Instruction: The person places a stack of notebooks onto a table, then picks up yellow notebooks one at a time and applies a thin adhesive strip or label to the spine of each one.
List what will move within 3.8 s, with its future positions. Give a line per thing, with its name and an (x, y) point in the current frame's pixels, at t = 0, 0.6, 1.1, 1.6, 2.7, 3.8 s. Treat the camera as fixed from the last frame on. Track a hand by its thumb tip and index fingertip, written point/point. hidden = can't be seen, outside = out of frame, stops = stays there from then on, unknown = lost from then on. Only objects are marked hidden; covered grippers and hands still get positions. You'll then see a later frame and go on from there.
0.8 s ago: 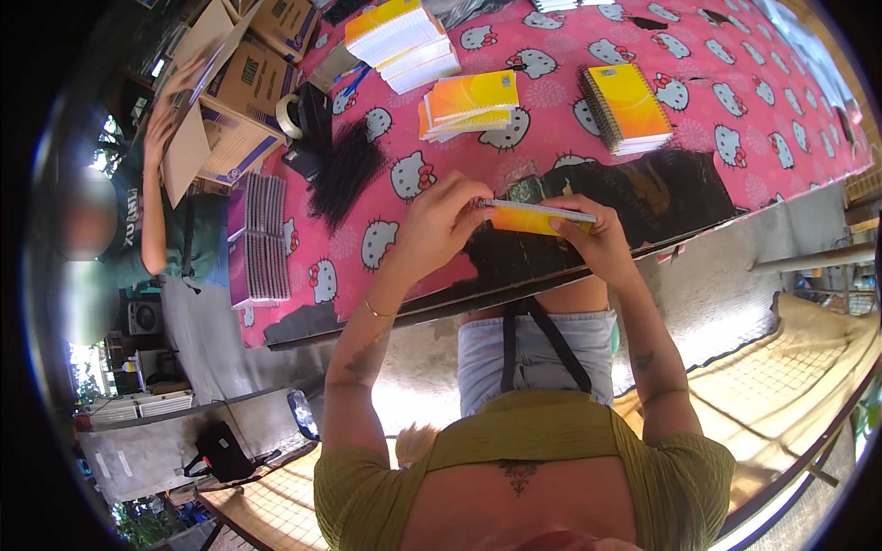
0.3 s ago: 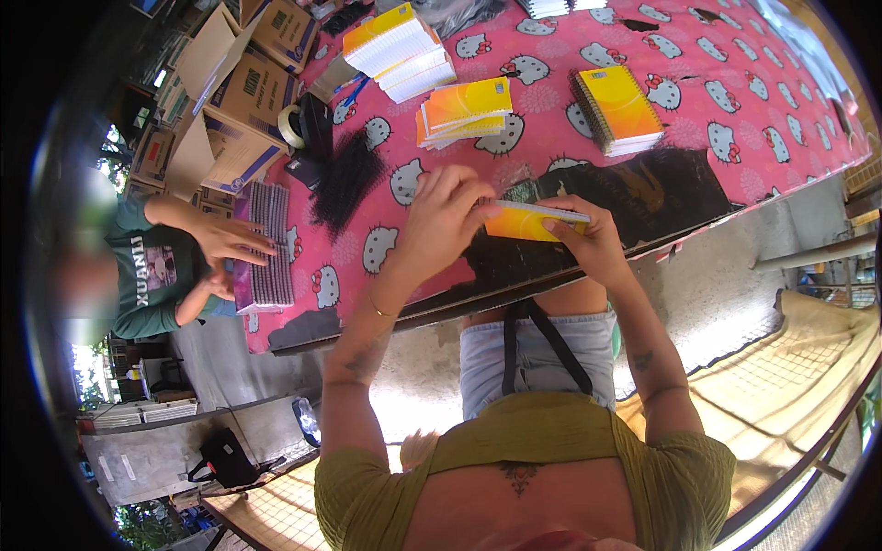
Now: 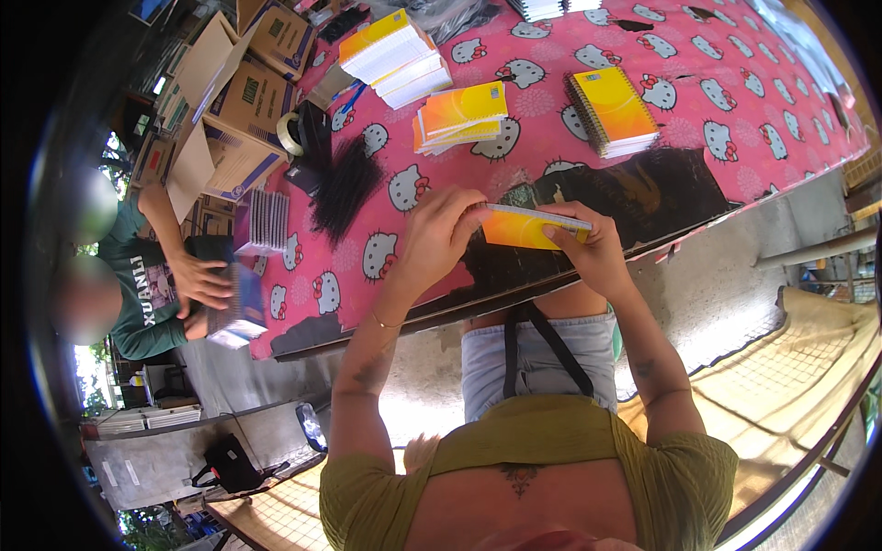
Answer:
yellow-orange notebook: (532, 227) (531, 228) (531, 233) (522, 231) (505, 231) (511, 233)
left hand: (483, 217)/(483, 199) (536, 289)/(508, 230) (541, 278)/(516, 217) (546, 271)/(509, 207) (570, 280)/(558, 222) (555, 244)/(547, 222)
right hand: (547, 229)/(539, 211) (544, 233)/(539, 212) (538, 237)/(531, 217) (533, 242)/(523, 221) (543, 237)/(538, 232) (570, 236)/(569, 221)

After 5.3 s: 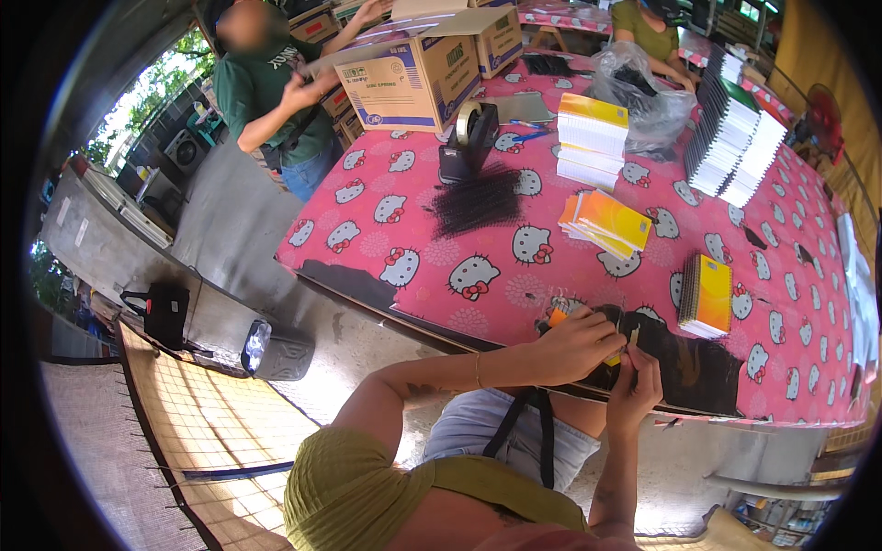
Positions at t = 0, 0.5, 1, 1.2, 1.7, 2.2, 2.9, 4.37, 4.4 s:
yellow-orange notebook: (590, 337) (652, 315) (710, 289) stops
yellow-orange notebook: (616, 219) (616, 219) (616, 219) (616, 219) (610, 225) (615, 325) (606, 330) (598, 331) (598, 331)
left hand: (605, 358)/(620, 342) (580, 311)/(589, 291) (581, 333)/(592, 317) (604, 285)/(614, 268) (606, 248)/(619, 232) (600, 334)/(619, 305) (523, 227)/(529, 212) (566, 301)/(575, 286) (566, 299)/(575, 285)
right hand: (626, 357)/(631, 347) (659, 356)/(666, 322) (684, 318)/(700, 294) (691, 319)/(705, 296) (662, 336)/(682, 312) (618, 334)/(624, 322) (619, 342)/(622, 327) (609, 345)/(609, 327) (609, 345)/(609, 327)

